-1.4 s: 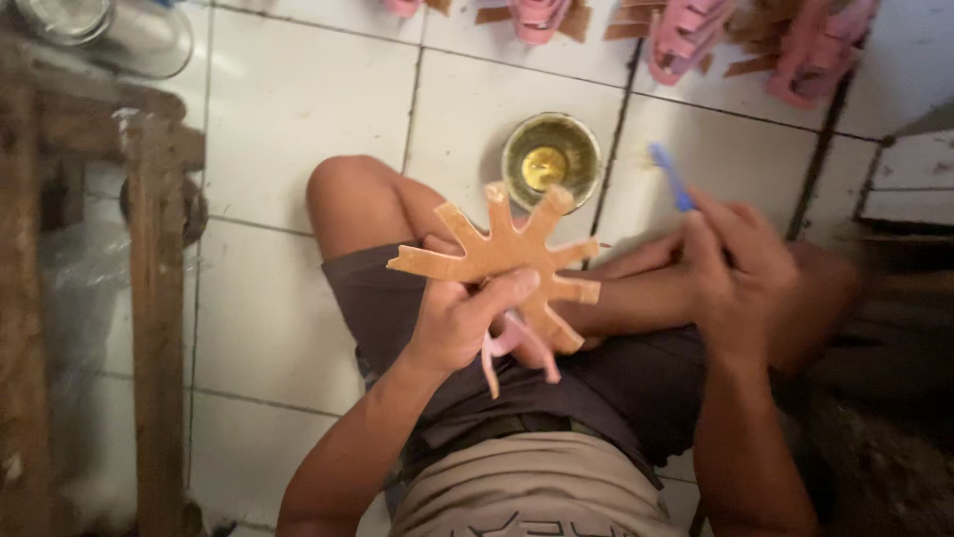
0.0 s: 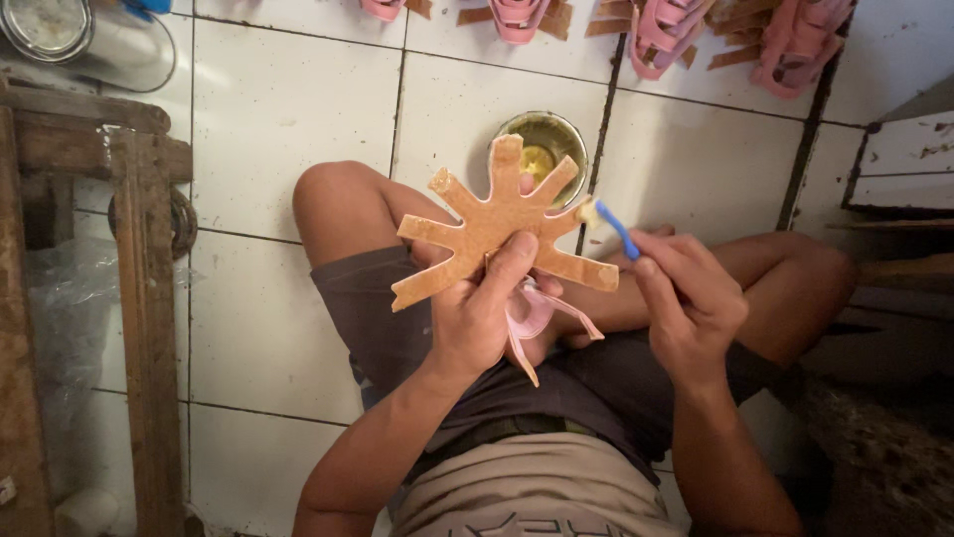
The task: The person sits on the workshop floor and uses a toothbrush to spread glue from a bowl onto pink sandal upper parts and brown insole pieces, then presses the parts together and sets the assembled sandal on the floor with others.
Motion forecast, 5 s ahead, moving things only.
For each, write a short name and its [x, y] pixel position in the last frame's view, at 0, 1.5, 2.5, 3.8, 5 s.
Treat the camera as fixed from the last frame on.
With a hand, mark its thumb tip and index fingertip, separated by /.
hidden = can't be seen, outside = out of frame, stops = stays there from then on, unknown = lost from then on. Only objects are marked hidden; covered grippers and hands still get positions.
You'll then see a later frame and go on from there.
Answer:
pink and brown sandal upper: [504, 246] [485, 226] [405, 245] [456, 197] outside
blue toothbrush: [620, 233] [627, 224] [524, 172] [615, 217] outside
left hand: [522, 244]/[534, 225] [510, 218]/[539, 234] [440, 263]/[443, 230] [531, 218]/[519, 204] [372, 23]/outside
right hand: [647, 260]/[642, 242] [653, 258]/[651, 233] [517, 160]/[520, 157] [635, 247]/[638, 221] outside

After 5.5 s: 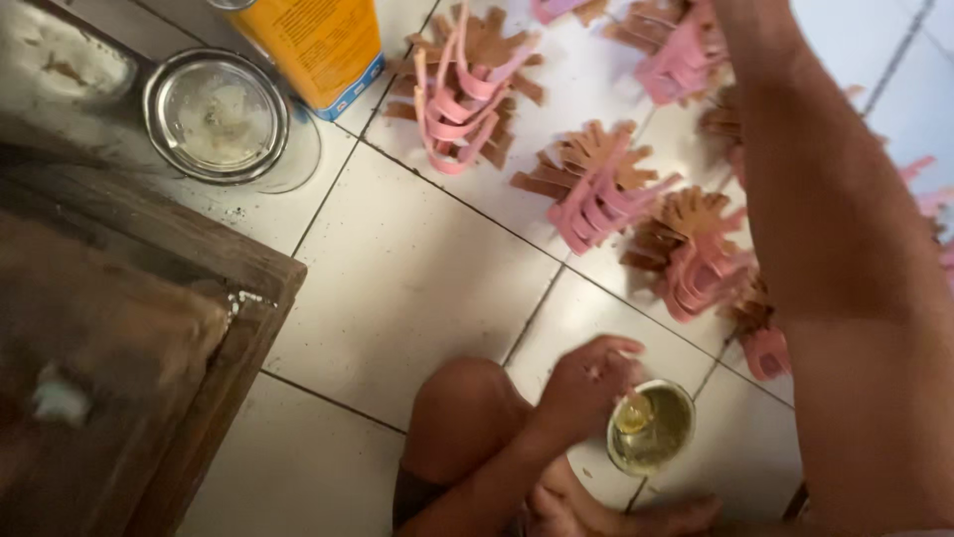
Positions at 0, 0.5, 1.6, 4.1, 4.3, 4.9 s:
left hand: [669, 342]/[677, 321] [716, 397]/[723, 375] outside unknown

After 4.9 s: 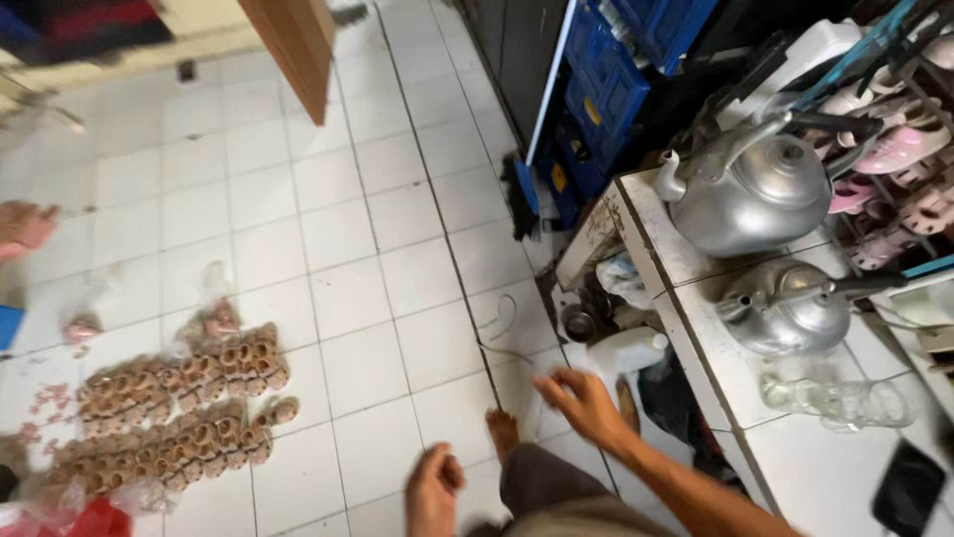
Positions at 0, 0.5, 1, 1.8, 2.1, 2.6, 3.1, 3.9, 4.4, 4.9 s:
left hand: [434, 451]/[446, 449] [276, 201]/[286, 204] outside outside outside outside outside outside outside outside
right hand: [540, 385]/[546, 400] [354, 129]/[357, 132] outside outside outside outside outside outside outside outside

